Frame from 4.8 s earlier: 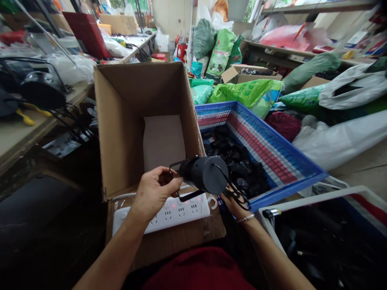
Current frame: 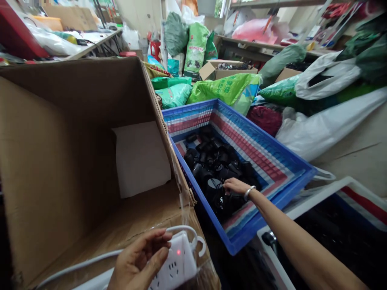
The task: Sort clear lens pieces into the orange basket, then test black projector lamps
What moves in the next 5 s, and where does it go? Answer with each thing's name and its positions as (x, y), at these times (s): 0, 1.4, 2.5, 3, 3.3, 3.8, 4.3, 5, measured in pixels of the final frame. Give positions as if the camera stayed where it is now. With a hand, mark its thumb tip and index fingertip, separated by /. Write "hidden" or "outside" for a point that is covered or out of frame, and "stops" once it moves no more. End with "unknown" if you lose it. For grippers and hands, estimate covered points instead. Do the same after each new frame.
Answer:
black projector lamp: (215, 190) (264, 285) (162, 230) (117, 223) (43, 246) (58, 245) (65, 244) (60, 255)
left hand: (167, 246)/(165, 234) (221, 254)/(243, 264) outside/(126, 260) outside/(57, 275) outside outside/(3, 276) outside outside

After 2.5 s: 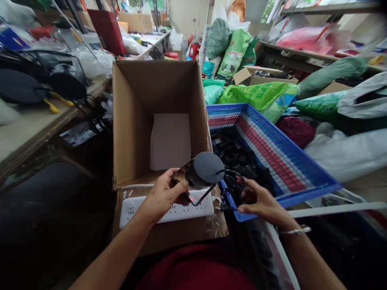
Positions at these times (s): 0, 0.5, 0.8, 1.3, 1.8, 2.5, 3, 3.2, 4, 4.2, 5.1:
black projector lamp: (204, 170) (181, 157) (152, 153) (148, 161) (152, 161) (152, 164) (204, 182) (209, 183) hidden hidden hidden
left hand: (191, 182)/(187, 174) (165, 173)/(161, 164) (143, 174)/(139, 164) (138, 172)/(132, 162) (139, 169)/(132, 158) (138, 173)/(132, 161) (188, 204)/(197, 184) (192, 206)/(196, 180) (203, 194)/(203, 186) (204, 192)/(203, 186) (234, 207)/(224, 181)
right hand: (237, 205)/(237, 177) (224, 205)/(227, 208) (206, 203)/(203, 199) (198, 207)/(195, 212) (198, 205)/(193, 208) (196, 207)/(192, 207) (207, 207)/(218, 172) (211, 202)/(219, 177) unknown

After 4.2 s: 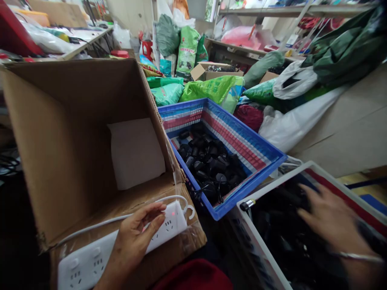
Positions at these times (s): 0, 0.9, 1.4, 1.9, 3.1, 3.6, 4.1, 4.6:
black projector lamp: hidden (210, 202) (174, 218) (160, 209) (134, 188) (113, 200) (112, 209) (121, 209)
left hand: (163, 217)/(163, 207) (193, 227)/(187, 191) (158, 236)/(167, 204) (149, 229)/(144, 207) (99, 224)/(100, 205) (79, 235)/(77, 213) (84, 232)/(79, 210) (92, 230)/(88, 209)
right hand: (277, 201)/(270, 183) (245, 147)/(241, 144) (178, 234)/(182, 184) (161, 222)/(172, 183) (188, 196)/(190, 195) (166, 233)/(156, 238) (167, 237)/(157, 232) (165, 241)/(154, 230)

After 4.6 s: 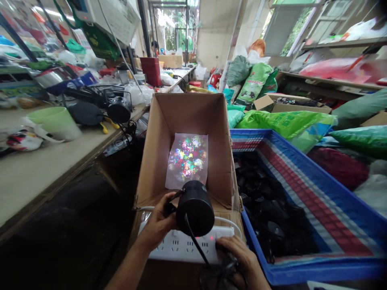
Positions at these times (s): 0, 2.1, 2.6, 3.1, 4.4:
black projector lamp: hidden hidden hidden (276, 237) (338, 243)
right hand: (225, 264)/(217, 244) (298, 235)/(301, 232) (259, 226)/(260, 225) (291, 218)/(288, 222) outside

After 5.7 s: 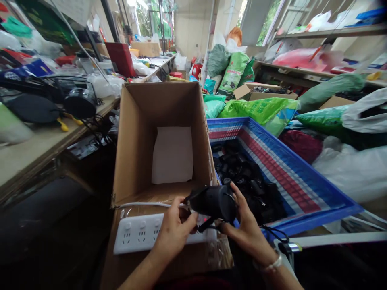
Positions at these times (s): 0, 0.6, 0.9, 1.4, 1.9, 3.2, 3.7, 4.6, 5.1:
black projector lamp: (213, 202) (196, 183) (182, 181) (179, 183) (168, 193) (177, 189) (208, 211) hidden hidden
left hand: (198, 211)/(192, 204) (174, 199)/(167, 188) (160, 200)/(154, 190) (155, 202)/(150, 193) (151, 199)/(148, 186) (164, 204)/(160, 195) (190, 237)/(192, 212) (205, 220)/(202, 211) (204, 214)/(202, 207)
right hand: (223, 219)/(229, 187) (226, 221)/(225, 224) (209, 227)/(206, 222) (200, 228)/(200, 227) (204, 231)/(198, 232) (206, 218)/(204, 219) (211, 229)/(220, 198) unknown

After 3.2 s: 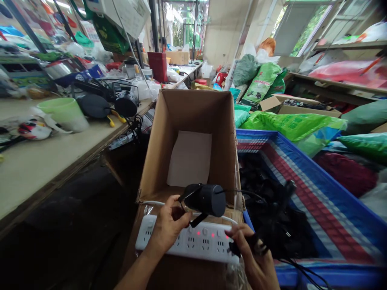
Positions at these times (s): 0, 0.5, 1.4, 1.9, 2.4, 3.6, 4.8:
black projector lamp: (204, 199) (239, 231) hidden hidden hidden hidden hidden
black projector lamp: hidden hidden (269, 246) (269, 246) (281, 245) (278, 255) (203, 191)
left hand: (192, 212)/(186, 201) (220, 256)/(224, 228) (235, 241)/(230, 228) (233, 233)/(229, 223) (258, 256)/(254, 240) (252, 250)/(247, 233) (190, 211)/(182, 201)
right hand: (235, 238)/(231, 239) (241, 253)/(250, 218) unknown

